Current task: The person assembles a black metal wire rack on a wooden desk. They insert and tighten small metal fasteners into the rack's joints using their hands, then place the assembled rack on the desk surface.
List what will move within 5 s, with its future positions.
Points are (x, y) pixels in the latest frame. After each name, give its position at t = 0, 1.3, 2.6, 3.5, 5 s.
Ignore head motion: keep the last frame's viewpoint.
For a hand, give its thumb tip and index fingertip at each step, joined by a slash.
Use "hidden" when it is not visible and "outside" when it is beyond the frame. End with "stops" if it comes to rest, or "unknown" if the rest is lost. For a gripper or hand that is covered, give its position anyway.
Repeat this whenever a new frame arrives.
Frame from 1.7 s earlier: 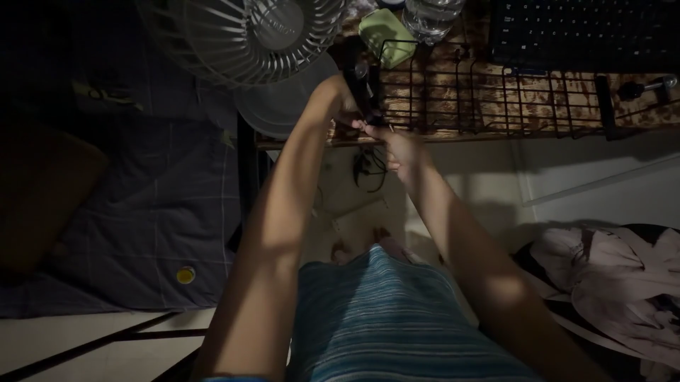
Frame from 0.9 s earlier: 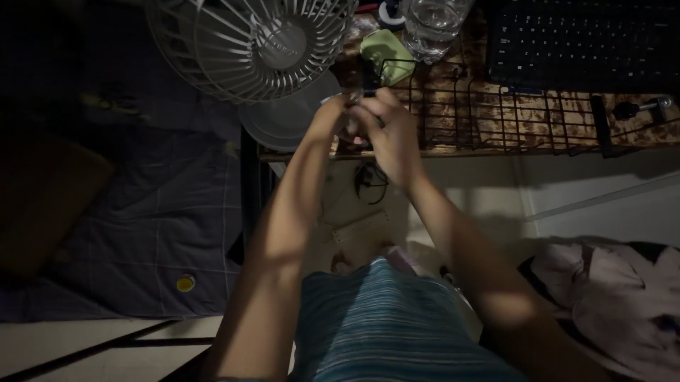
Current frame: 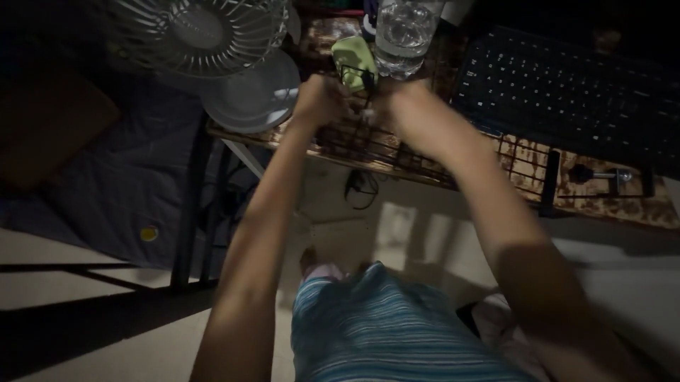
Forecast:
black wire rack: (430, 143) (461, 155) stops
black clamp bracket with silver screw: (367, 106) hidden (416, 122) stops
left hand: (349, 109)/(344, 97) (407, 88)/(409, 64) (465, 169)/(434, 113) (450, 160)/(409, 113) (512, 77)/(515, 71)
right hand: (382, 121)/(379, 119) (421, 121)/(422, 118) (470, 179)/(513, 171) (478, 175)/(519, 163) (660, 229)/(627, 224)

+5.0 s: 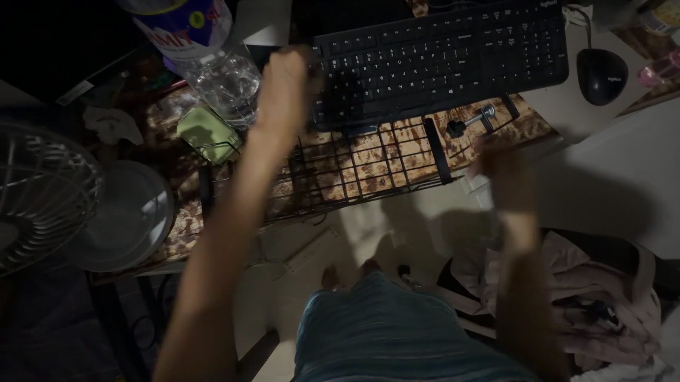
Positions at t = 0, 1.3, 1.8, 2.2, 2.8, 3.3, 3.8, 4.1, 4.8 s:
black wire rack: (324, 170) (313, 170) (310, 167) (309, 166) (309, 170) (310, 171) (309, 168) (310, 168) (311, 174)
black clamp bracket with silver screw: (480, 122) (486, 129) (467, 124) (447, 117) (422, 113) (424, 110) (463, 134) (456, 134) (466, 143)
small silver hex key: hidden hidden hidden hidden hidden (505, 141) (520, 111) (504, 110) (479, 166)
left hand: (316, 82)/(315, 76) (414, 169)/(415, 158) (435, 182)/(436, 168) (448, 172)/(450, 158) (445, 153)/(446, 138) (450, 141)/(417, 118) (459, 174)/(450, 165) (458, 172)/(442, 166) (455, 179)/(442, 171)
right hand: (498, 149)/(477, 156) (474, 147)/(481, 154) (452, 158)/(463, 148) (445, 146)/(448, 143) (448, 149)/(452, 139) (493, 131)/(485, 137) (516, 97)/(504, 95) (498, 103)/(487, 103) (468, 181)/(461, 180)

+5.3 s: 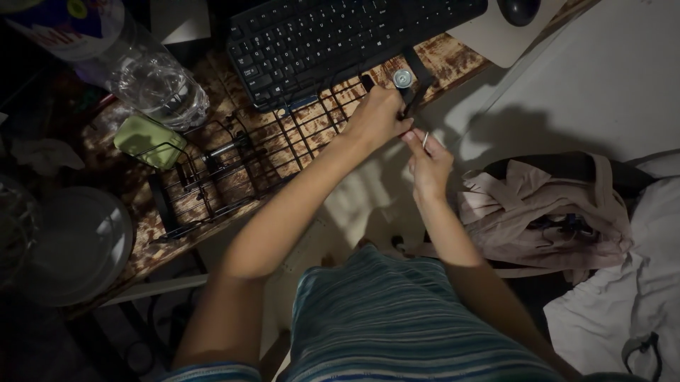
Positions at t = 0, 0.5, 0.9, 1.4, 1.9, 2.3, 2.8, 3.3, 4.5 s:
small silver hex key: (425, 140) (426, 142) (425, 142) (422, 140) (420, 137) (418, 135) (414, 133) (419, 128) (418, 123)
left hand: (407, 124)/(398, 114) (412, 122)/(399, 116) (412, 124)/(397, 118) (411, 122)/(399, 117) (412, 116)/(392, 119) (410, 117)/(394, 120) (399, 124)/(394, 118) (400, 131)/(394, 117) (391, 173)/(387, 177)

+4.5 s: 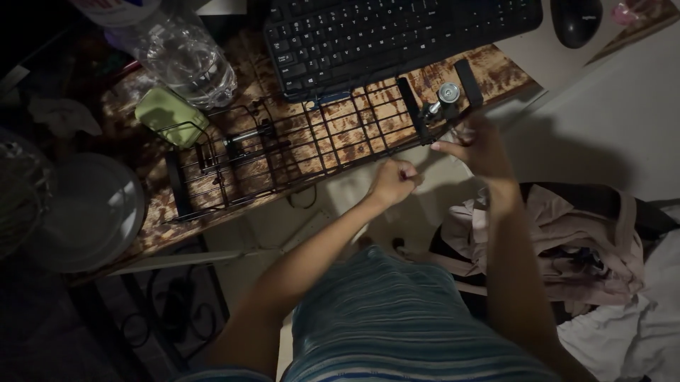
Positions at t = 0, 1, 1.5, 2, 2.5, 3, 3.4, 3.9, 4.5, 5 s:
black clamp bracket with silver screw: (454, 102) (466, 108) (459, 109) (465, 106) (465, 99) (469, 99) (464, 100) stops
small silver hex key: (457, 134) (468, 144) (463, 142) (468, 140) hidden hidden hidden hidden hidden hidden
left hand: (418, 179)/(413, 183) (258, 59)/(260, 58) (256, 57)/(265, 60) (260, 55)/(265, 61) (403, 125)/(405, 125) (439, 132)/(433, 129) (441, 129)/(431, 128) (443, 128)/(429, 124) (443, 132)/(429, 128) (443, 131)/(430, 131)
right hand: (435, 146)/(460, 142) (447, 147)/(446, 140) (442, 148)/(443, 145) (445, 148)/(445, 140) (447, 145)/(448, 132) (449, 143)/(456, 131) (447, 143)/(455, 131) (445, 144)/(456, 134) (444, 146)/(466, 139) (445, 144)/(458, 131)

